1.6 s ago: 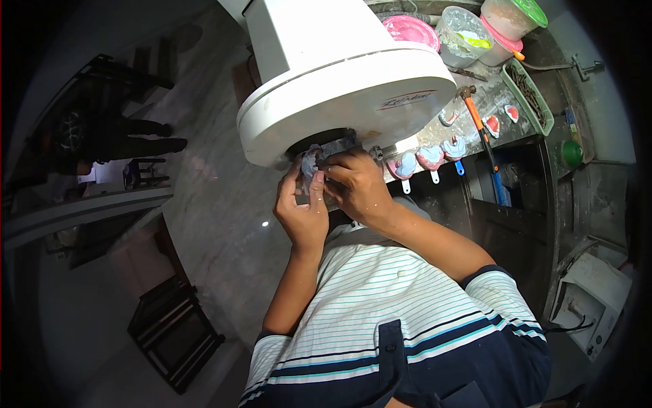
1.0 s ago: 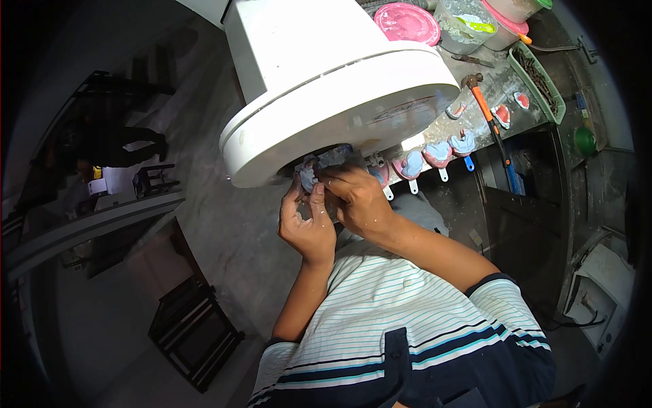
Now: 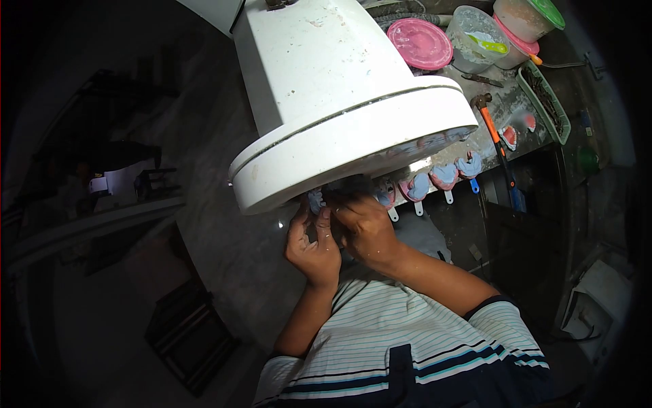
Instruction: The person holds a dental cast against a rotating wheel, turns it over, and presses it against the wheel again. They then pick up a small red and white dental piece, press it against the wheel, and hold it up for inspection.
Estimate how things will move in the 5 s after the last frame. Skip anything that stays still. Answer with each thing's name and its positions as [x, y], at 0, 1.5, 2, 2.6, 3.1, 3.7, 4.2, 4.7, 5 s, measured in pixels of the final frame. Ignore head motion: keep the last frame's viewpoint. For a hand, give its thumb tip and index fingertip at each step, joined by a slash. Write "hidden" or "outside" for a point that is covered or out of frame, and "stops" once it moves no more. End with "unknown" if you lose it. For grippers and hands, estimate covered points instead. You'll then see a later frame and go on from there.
blue-gray dental cast with red wax and teeth: [317, 200] [317, 196] [318, 191] stops
right hand: [342, 225]/[328, 204] [336, 200]/[335, 191] [335, 192]/[336, 183] stops

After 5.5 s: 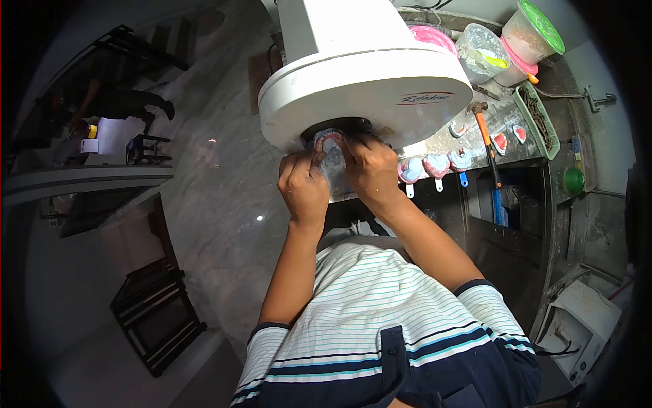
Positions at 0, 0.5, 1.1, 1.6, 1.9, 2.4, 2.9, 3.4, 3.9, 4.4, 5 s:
left hand: [311, 160]/[314, 152] [311, 160]/[315, 150] [317, 152]/[314, 144] [319, 164]/[312, 152] [320, 158]/[313, 150] [320, 150]/[313, 146] [319, 149]/[314, 149] [320, 146]/[315, 150] [321, 145]/[315, 149] [322, 144]/[314, 149] [320, 158]/[312, 154]

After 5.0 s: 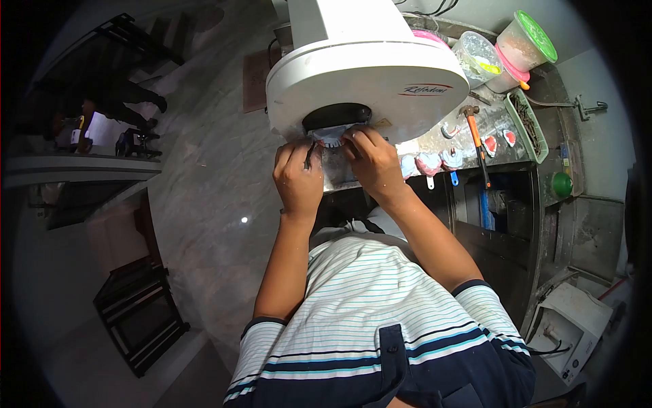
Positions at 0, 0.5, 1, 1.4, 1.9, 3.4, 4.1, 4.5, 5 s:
left hand: [318, 147]/[310, 142] [318, 143]/[314, 139] [318, 158]/[312, 146] [320, 155]/[314, 143] [319, 140]/[312, 141] [318, 136]/[300, 153] stops
right hand: [345, 141]/[348, 136] [345, 139]/[346, 132] [347, 149]/[346, 140] [347, 145]/[345, 132] [343, 136]/[345, 127] stops

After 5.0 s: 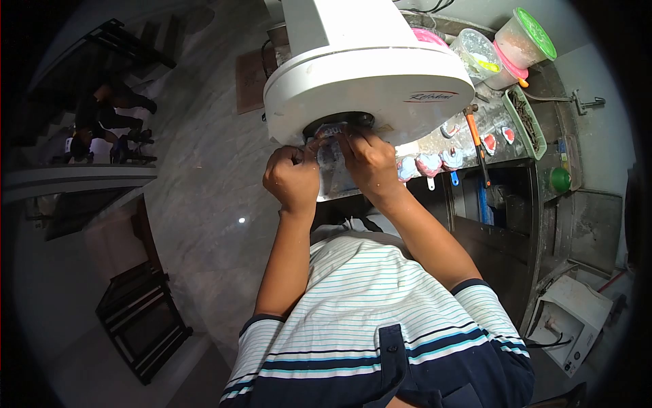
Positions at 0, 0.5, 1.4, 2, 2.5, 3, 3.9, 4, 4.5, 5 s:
blue-gray dental cast with red wax and teeth: [329, 132] [330, 131] [331, 148] [337, 156] [337, 156] [331, 147] [338, 152] [340, 156] [340, 164] [336, 144]
left hand: [314, 144]/[301, 158] [312, 146]/[301, 159] [320, 160]/[306, 154] [329, 169]/[325, 164] [331, 169]/[327, 165] [316, 162]/[316, 148] [323, 163]/[311, 151] [323, 168]/[314, 152] [330, 167]/[318, 151] [322, 156]/[314, 146]
right hand: [340, 139]/[344, 130] [339, 137]/[343, 129] [348, 155]/[353, 147] [354, 162]/[353, 151] [347, 159]/[342, 155] [348, 156]/[350, 136] [343, 162]/[350, 165] [348, 163]/[352, 169] [345, 177]/[346, 178] [348, 156]/[354, 138]

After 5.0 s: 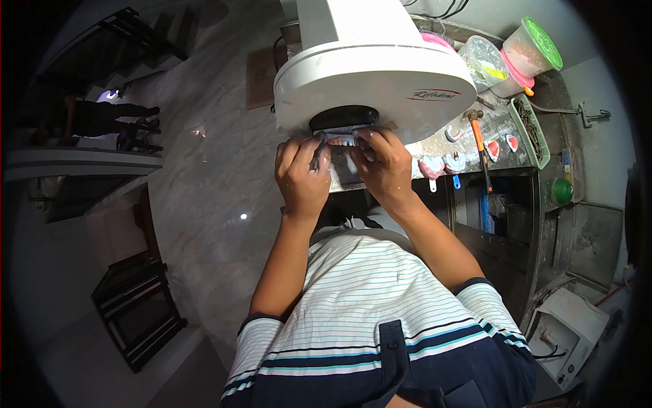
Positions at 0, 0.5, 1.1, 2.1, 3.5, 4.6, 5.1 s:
blue-gray dental cast with red wax and teeth: [340, 138] [334, 128] [335, 129] [330, 133] [333, 128] [332, 126] [332, 140]
left hand: [326, 149]/[318, 138] [322, 137]/[306, 151] [316, 142]/[306, 150] [324, 147]/[310, 152] [324, 134]/[308, 146] [323, 134]/[306, 146] [324, 155]/[314, 145]
right hand: [352, 150]/[358, 133] [348, 137]/[350, 124] [347, 138]/[350, 130] [345, 139]/[346, 125] [347, 139]/[349, 136] [349, 136]/[348, 130] [352, 148]/[356, 147]

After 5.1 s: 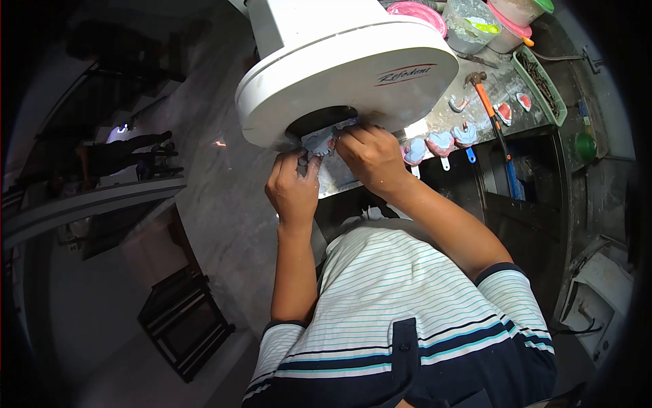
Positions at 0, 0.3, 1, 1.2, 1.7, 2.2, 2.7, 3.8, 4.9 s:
blue-gray dental cast with red wax and teeth: [320, 143] [319, 138] [317, 131] [317, 131] [316, 130] [316, 131] [317, 130] [317, 126] [330, 157]
left hand: [316, 159]/[303, 151] [318, 153]/[306, 150] [309, 141]/[298, 158] [310, 140]/[299, 157] [309, 139]/[299, 156] [309, 138]/[300, 155] [311, 137]/[301, 153] [311, 136]/[301, 152] [320, 170]/[322, 171]
right hand: [341, 147]/[344, 146] [338, 143]/[338, 136] [331, 134]/[332, 125] [334, 135]/[332, 126] [334, 135]/[332, 126] [335, 133]/[337, 131] [329, 133]/[332, 125] [328, 129]/[335, 124] [331, 167]/[337, 169]

